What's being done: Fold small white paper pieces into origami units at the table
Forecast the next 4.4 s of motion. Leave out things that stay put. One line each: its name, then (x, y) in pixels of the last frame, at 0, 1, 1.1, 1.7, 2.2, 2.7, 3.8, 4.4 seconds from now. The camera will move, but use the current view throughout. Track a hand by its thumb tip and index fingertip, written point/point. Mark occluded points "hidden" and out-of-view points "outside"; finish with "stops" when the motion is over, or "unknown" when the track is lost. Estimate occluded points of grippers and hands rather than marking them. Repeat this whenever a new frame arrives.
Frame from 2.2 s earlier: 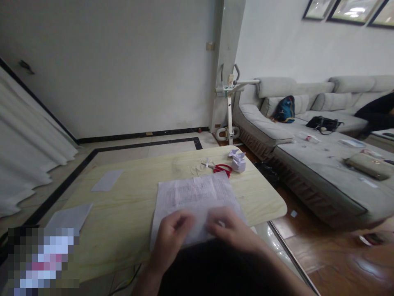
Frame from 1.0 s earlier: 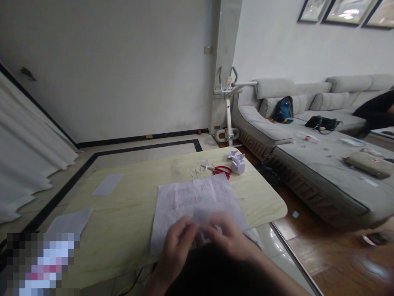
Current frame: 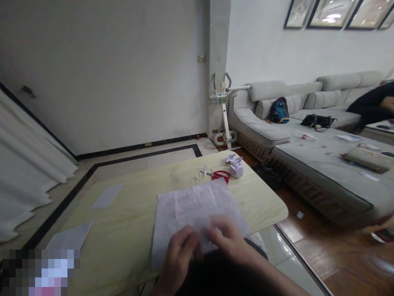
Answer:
small white paper piece: (203, 227) (199, 229) (199, 228) (201, 228) (199, 223) (196, 226) stops
left hand: (198, 230)/(197, 251) (197, 233)/(195, 234) (197, 232)/(195, 234) (200, 230)/(198, 234) (197, 227)/(196, 226) (193, 220)/(192, 224) (189, 220)/(187, 218) (189, 220)/(187, 218)
right hand: (205, 226)/(214, 241) (204, 222)/(212, 240) (204, 221)/(212, 241) (205, 221)/(213, 239) (204, 223)/(209, 230) stops

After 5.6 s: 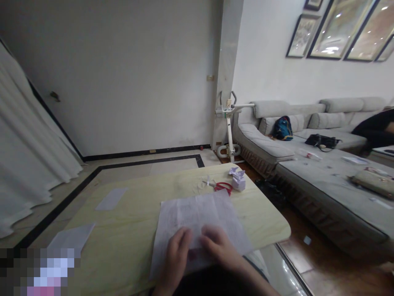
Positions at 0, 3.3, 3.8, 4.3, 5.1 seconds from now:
small white paper piece: (195, 238) (193, 237) (188, 245) (206, 260) (165, 237)
left hand: (191, 232)/(191, 231) (191, 237)/(188, 251) (184, 245)/(185, 262) (197, 255)/(200, 265) (159, 242)/(156, 264)

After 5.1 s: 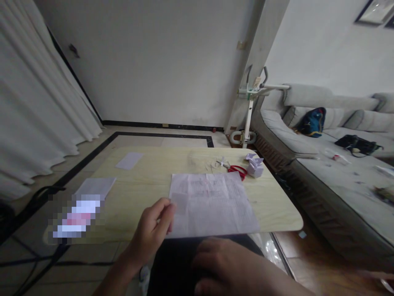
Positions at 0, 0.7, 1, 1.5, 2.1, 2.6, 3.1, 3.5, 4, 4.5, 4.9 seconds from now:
small white paper piece: (179, 203) (185, 203) (204, 199) (210, 208) (208, 206) (208, 206) (207, 208) (208, 207) (209, 208) (212, 212) (211, 216)
left hand: (173, 206)/(169, 223) (181, 199)/(177, 215) (200, 201)/(195, 217) (205, 206)/(203, 206) (207, 206)/(205, 211) (206, 205)/(204, 215) (204, 203)/(201, 208) (205, 207)/(203, 212) (207, 209)/(208, 217) (208, 210)/(207, 219) (210, 213)/(210, 223)
right hand: (200, 287)/(186, 283) (204, 241)/(200, 243) (213, 202)/(212, 208) (217, 202)/(220, 215) (217, 204)/(211, 212) (214, 206)/(212, 217) (208, 215)/(211, 219) (215, 206)/(217, 213) (214, 207)/(216, 214) (217, 203)/(218, 213) (216, 204)/(218, 215)

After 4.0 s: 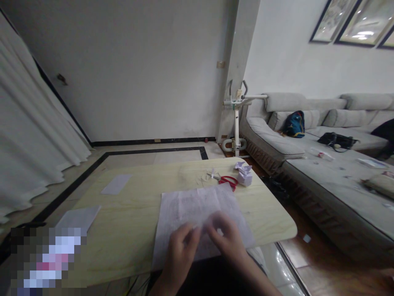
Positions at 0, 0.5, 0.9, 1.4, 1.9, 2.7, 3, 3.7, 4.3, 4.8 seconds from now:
small white paper piece: (201, 226) (204, 230) (203, 234) (201, 228) (202, 231) (200, 232) (200, 234) stops
left hand: (199, 228)/(202, 236) (200, 229)/(200, 238) (202, 232)/(203, 243) (199, 230)/(199, 240) (197, 229)/(198, 243) (195, 232)/(200, 240) (195, 236)/(198, 248) (193, 233)/(197, 241) (193, 232)/(198, 239) (192, 228)/(196, 239)
right hand: (206, 224)/(209, 231) (208, 219)/(211, 230) (207, 221)/(211, 232) (207, 227)/(204, 224) (208, 228)/(202, 228) (205, 232)/(204, 236) (204, 233)/(205, 239) (204, 236)/(202, 239) (205, 237)/(202, 239) (207, 240)/(195, 234)

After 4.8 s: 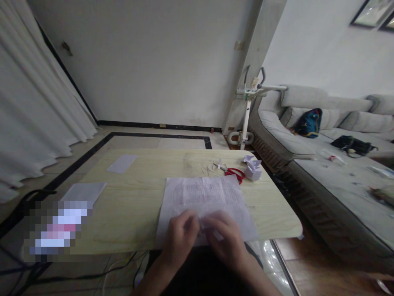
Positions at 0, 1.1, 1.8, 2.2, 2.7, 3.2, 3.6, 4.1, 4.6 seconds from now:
left hand: (196, 215)/(199, 226) (206, 222)/(211, 223) (208, 223)/(211, 230) (211, 227)/(210, 223) (208, 222)/(211, 224) (208, 221)/(207, 223) (208, 225)/(205, 222) (206, 222)/(205, 222) (206, 221)/(209, 222)
right hand: (210, 228)/(199, 221) (208, 217)/(208, 222) (210, 215)/(212, 222) (210, 215)/(212, 224) (212, 215)/(213, 223) (211, 215)/(214, 225) stops

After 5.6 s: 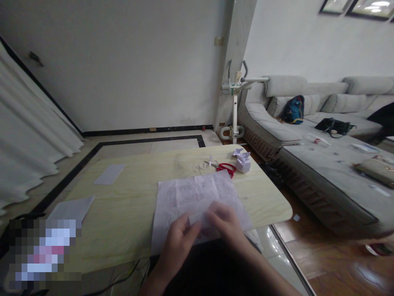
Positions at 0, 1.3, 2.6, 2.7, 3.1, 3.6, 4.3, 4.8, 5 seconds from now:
left hand: (202, 220)/(204, 222) (195, 218)/(194, 233) (196, 219)/(195, 230) (195, 218)/(194, 229) (193, 219)/(189, 229) (192, 221)/(189, 235) (190, 219)/(188, 233) (195, 218)/(198, 212) (200, 218)/(200, 212)
right hand: (206, 210)/(212, 220) (200, 217)/(208, 224) (202, 220)/(205, 227) (201, 220)/(206, 229) (199, 225)/(207, 235) (199, 227)/(207, 238) (200, 226)/(210, 235) (206, 222)/(206, 228) (201, 230)/(200, 232)

